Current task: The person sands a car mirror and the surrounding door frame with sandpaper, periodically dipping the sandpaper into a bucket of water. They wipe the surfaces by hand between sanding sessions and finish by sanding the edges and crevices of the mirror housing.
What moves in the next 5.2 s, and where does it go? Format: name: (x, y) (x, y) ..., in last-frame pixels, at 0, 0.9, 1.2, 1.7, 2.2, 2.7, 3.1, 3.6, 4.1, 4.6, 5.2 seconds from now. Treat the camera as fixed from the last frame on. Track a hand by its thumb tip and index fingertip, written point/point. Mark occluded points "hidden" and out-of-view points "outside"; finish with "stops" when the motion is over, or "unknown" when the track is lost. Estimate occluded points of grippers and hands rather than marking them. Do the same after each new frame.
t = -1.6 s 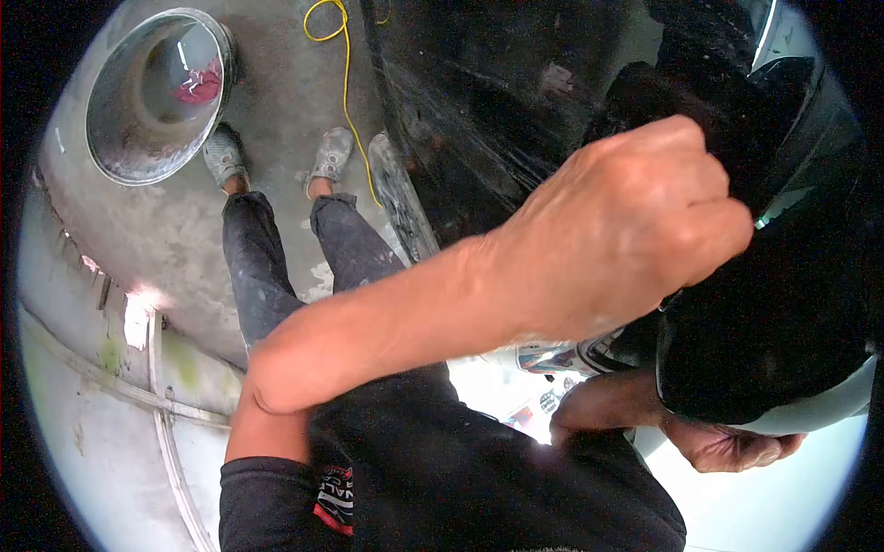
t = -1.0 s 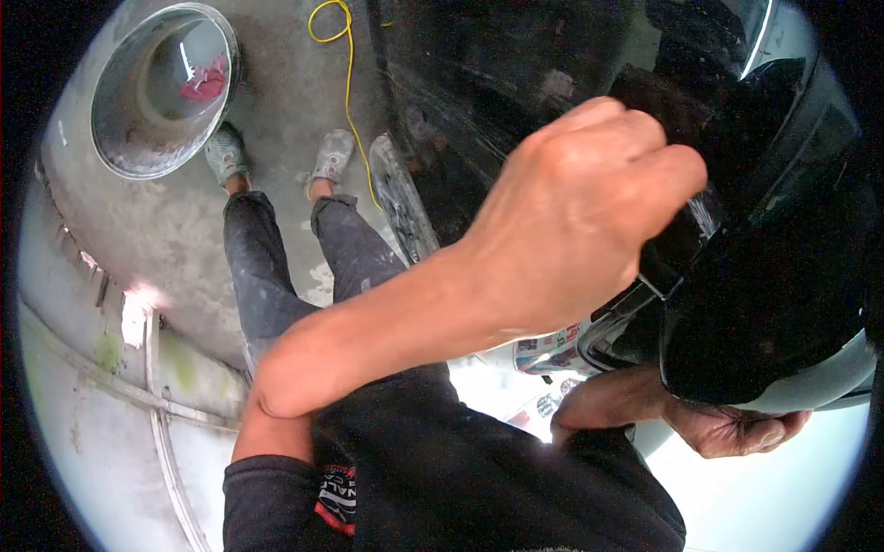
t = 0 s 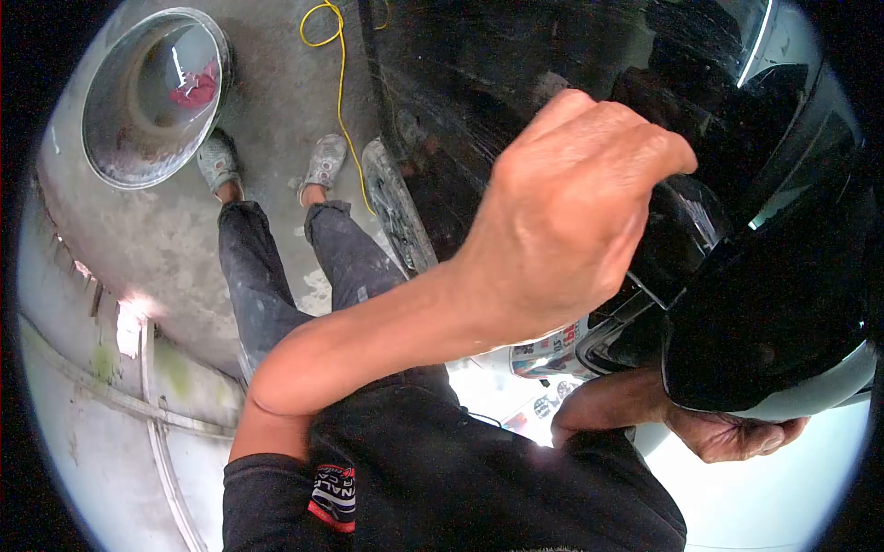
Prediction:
folded gray sandpaper: hidden hidden hidden (695, 218) (693, 206) (675, 178) (683, 194) (644, 188) (759, 358) (834, 355) hidden
left hand: (628, 175)/(672, 166) (670, 216)/(680, 215) (687, 232)/(689, 236) (703, 269)/(722, 241) (696, 263)/(709, 244) (675, 195)/(709, 152) (685, 269)/(701, 244) (645, 248)/(700, 213) (705, 349)/(804, 329) unknown
right hand: (785, 418)/(816, 390) (771, 424)/(806, 408) (766, 432)/(801, 421) (744, 450)/(780, 448) (735, 445)/(772, 450) (750, 448)/(792, 431) (771, 430)/(807, 393) (771, 440)/(808, 404) (771, 430)/(791, 392) (767, 419)/(786, 386) (766, 421)/(788, 412)

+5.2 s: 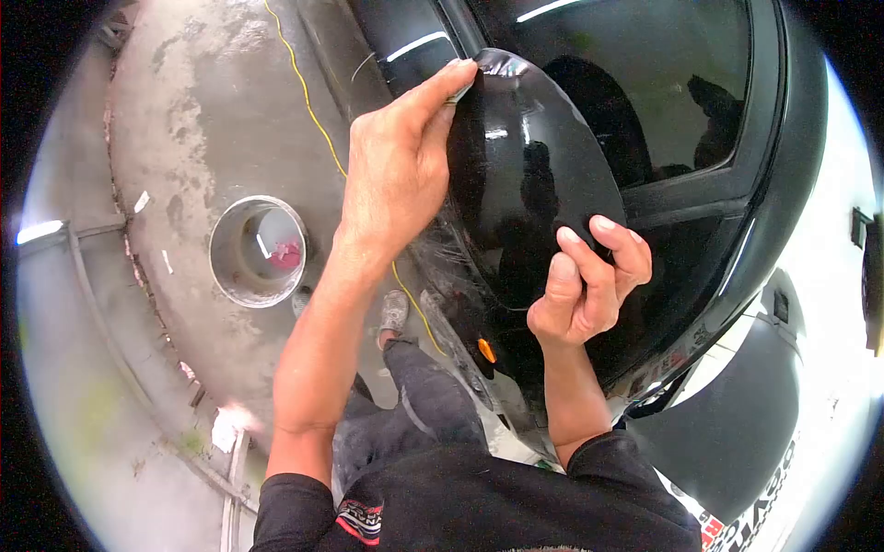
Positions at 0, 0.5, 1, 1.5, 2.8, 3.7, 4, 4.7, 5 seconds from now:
folded gray sandpaper: (460, 91) (509, 159) (554, 220) hidden (605, 238) (587, 148) (580, 139) (419, 14) (412, 15)
left hand: (441, 116)/(465, 74) (480, 173)/(522, 121) (555, 257)/(590, 212) (550, 251)/(592, 203) (590, 253)/(634, 227) (548, 180)/(597, 151) (527, 169)/(586, 124) (404, 63)/(425, 8) (392, 57)/(407, 10)
right hand: (556, 257)/(559, 234) (559, 265)/(563, 240) (624, 310)/(645, 235) (622, 333)/(630, 263) (612, 351)/(614, 287) (633, 331)/(635, 254) (660, 315)/(664, 225) (678, 200)/(680, 115) (670, 183)/(663, 105)

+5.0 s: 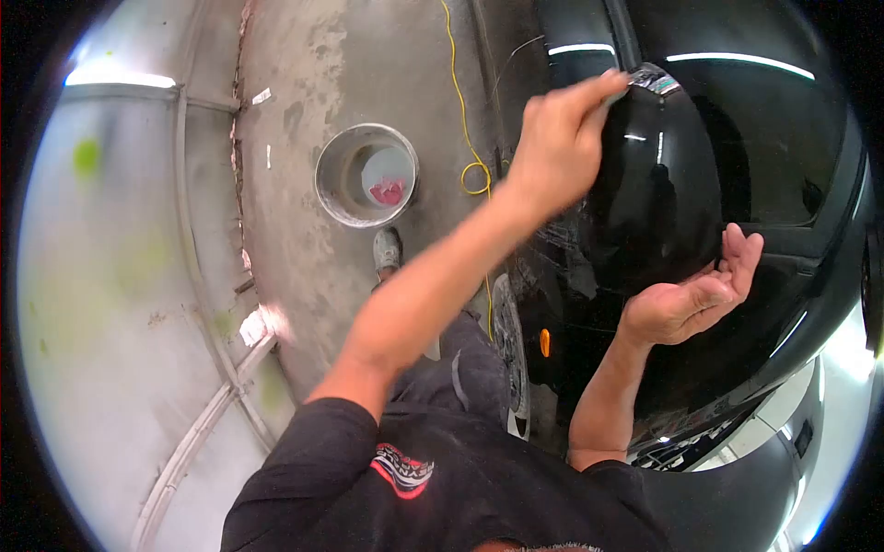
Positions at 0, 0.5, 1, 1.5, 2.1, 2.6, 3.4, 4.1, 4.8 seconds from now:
folded gray sandpaper: (617, 94) (604, 89) (534, 147) (560, 351) (510, 353) (492, 340) (553, 266) (561, 249) (583, 246)
left hand: (593, 119)/(615, 86) (587, 112)/(606, 91) (529, 142)/(551, 121) (525, 366)/(563, 354) (568, 273)/(609, 286) (575, 213)/(601, 251) (667, 261)/(695, 291) (654, 258)/(694, 296) (673, 251)/(711, 294)
right hand: (727, 295)/(749, 239) (719, 274)/(739, 229) (715, 267)/(734, 230) (553, 393)/(564, 340) (513, 354)/(520, 344) (501, 338)/(506, 333) (570, 278)/(567, 275) (567, 258)/(570, 252) (595, 253)/(596, 257)

